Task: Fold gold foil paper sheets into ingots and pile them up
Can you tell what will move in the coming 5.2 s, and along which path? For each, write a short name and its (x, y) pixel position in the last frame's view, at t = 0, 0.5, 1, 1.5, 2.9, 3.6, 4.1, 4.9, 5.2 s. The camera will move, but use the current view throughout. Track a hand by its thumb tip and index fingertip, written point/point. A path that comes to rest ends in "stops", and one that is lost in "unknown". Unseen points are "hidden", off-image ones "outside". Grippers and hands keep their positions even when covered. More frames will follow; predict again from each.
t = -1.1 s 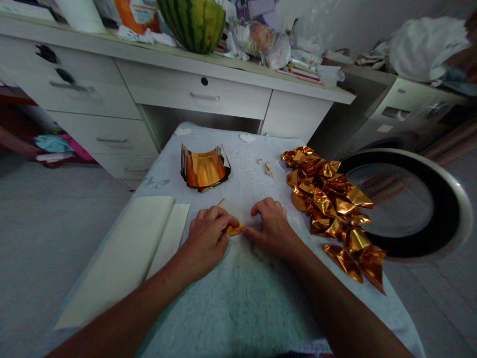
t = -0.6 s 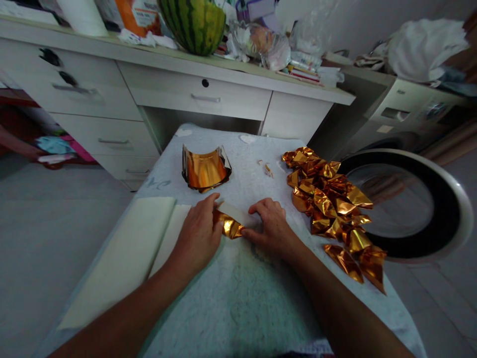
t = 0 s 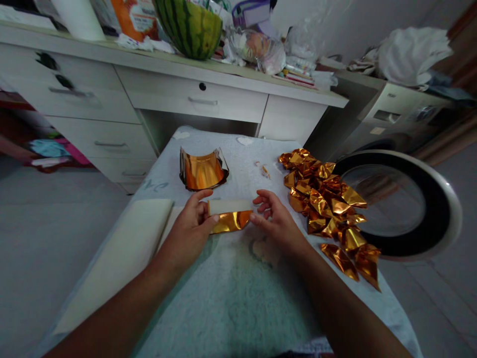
gold foil paper sheet: (230, 216) (234, 213) (243, 219) (246, 222) (243, 232) (240, 231) (239, 229) (239, 231) (240, 233)
left hand: (220, 215)/(214, 194) (224, 215)/(215, 196) (234, 234)/(232, 205) (231, 235)/(241, 233) (235, 242)/(237, 247) (232, 240)/(233, 246) (231, 238)/(231, 244) (229, 239)/(233, 237) (229, 241)/(241, 233)
right hand: (250, 216)/(256, 193) (251, 213)/(252, 214) (253, 210)/(255, 208) (253, 210)/(261, 209) (250, 242)/(246, 243) (245, 236)/(248, 240) (246, 233)/(247, 238) (244, 234)/(246, 234) (243, 232)/(247, 230)

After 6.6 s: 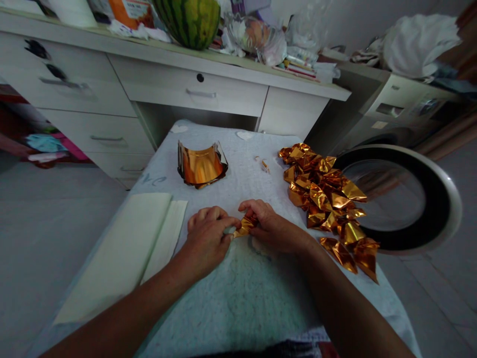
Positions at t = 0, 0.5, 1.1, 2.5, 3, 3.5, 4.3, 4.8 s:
gold foil paper sheet: (243, 225) (247, 220) (244, 221) (237, 199) (231, 205) (232, 215) stops
left hand: (227, 235)/(240, 227) (239, 234)/(242, 230) (236, 228)/(233, 205) (232, 215)/(229, 195) (222, 210)/(225, 190) (224, 217)/(237, 205) (225, 222)/(236, 216) (225, 230)/(227, 233)
right hand: (256, 229)/(241, 214) (262, 208)/(259, 204) (254, 214)/(254, 208) (243, 213)/(251, 201) (257, 228)/(247, 197) (250, 231)/(241, 235) (237, 231)/(238, 231) (236, 227)/(237, 229)

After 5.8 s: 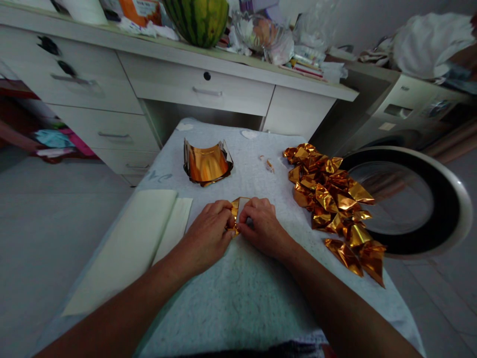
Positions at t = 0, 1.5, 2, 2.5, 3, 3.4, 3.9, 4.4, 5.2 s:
gold foil paper sheet: (236, 216) (237, 215) (240, 215) (237, 217) (239, 218) (241, 205) (236, 218) stops
left hand: (233, 230)/(233, 231) (232, 231)/(232, 230) (230, 233)/(232, 230) (231, 232)/(235, 232) (231, 231)/(233, 214) (229, 213)/(231, 209) (221, 212)/(227, 209) (225, 216)/(234, 218) (238, 244)/(237, 234)
right hand: (239, 225)/(241, 226) (236, 227)/(242, 222) (246, 223)/(251, 210) (244, 209)/(236, 195) (252, 207)/(248, 209) (255, 206)/(256, 204) (249, 224)/(248, 224) (250, 223)/(244, 229) (246, 232)/(241, 234)

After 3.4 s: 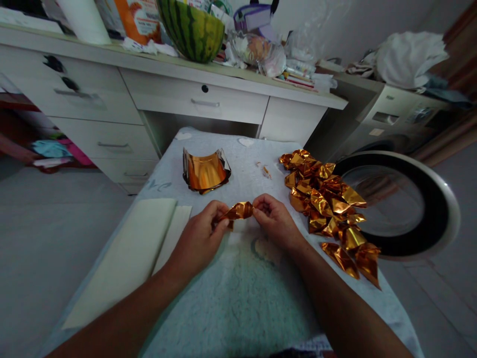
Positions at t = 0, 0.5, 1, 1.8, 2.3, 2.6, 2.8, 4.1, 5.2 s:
gold foil paper sheet: (239, 212) (234, 225) (235, 222) (236, 223) stops
left hand: (228, 220)/(230, 216) (220, 218)/(225, 216) (224, 223)/(232, 225) (237, 250)/(236, 240) (236, 235)/(234, 240) (235, 235)/(234, 241) (236, 236)/(234, 242) (235, 233)/(235, 238) (235, 234)/(237, 236)
right hand: (253, 212)/(253, 210) (247, 230)/(246, 230) (248, 229)/(243, 235) (245, 238)/(239, 241) (245, 233)/(244, 236) (253, 234)/(241, 231) (253, 230)/(241, 230) (247, 232)/(240, 230) (247, 231)/(243, 236)

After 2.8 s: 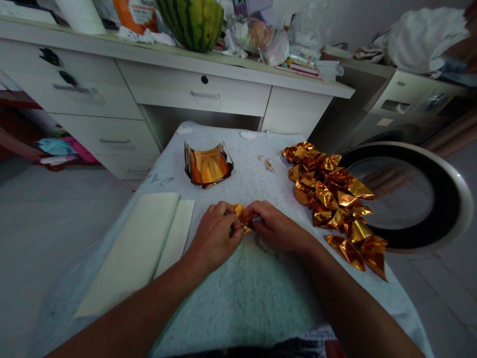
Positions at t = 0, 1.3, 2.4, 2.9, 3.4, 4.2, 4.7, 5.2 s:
left hand: (240, 229)/(238, 235) (239, 227)/(239, 232) (239, 227)/(241, 229) (235, 232)/(241, 229) (234, 232)/(240, 228) (232, 233)/(240, 228) (233, 236)/(240, 230) (236, 232)/(241, 226)
right hand: (256, 223)/(245, 223) (251, 226)/(244, 223) (251, 224)/(247, 229) (252, 226)/(246, 229) (240, 232)/(242, 227) (260, 229)/(244, 223) (251, 233)/(246, 229) (249, 228)/(243, 228)

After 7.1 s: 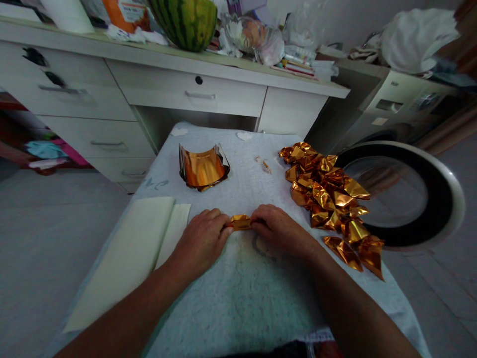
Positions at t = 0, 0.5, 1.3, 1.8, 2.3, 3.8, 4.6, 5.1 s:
left hand: (230, 228)/(230, 230) (231, 226)/(227, 232) (232, 227)/(228, 232) (231, 226)/(227, 229) (228, 225)/(228, 223) (221, 224)/(229, 222) (226, 228)/(233, 235) (233, 225)/(229, 232)
right hand: (254, 225)/(250, 230) (255, 225)/(255, 230) (252, 221)/(255, 226) (252, 223)/(258, 228) (253, 219)/(259, 225) (234, 224)/(244, 224) (241, 222)/(245, 225) (242, 223)/(245, 225)

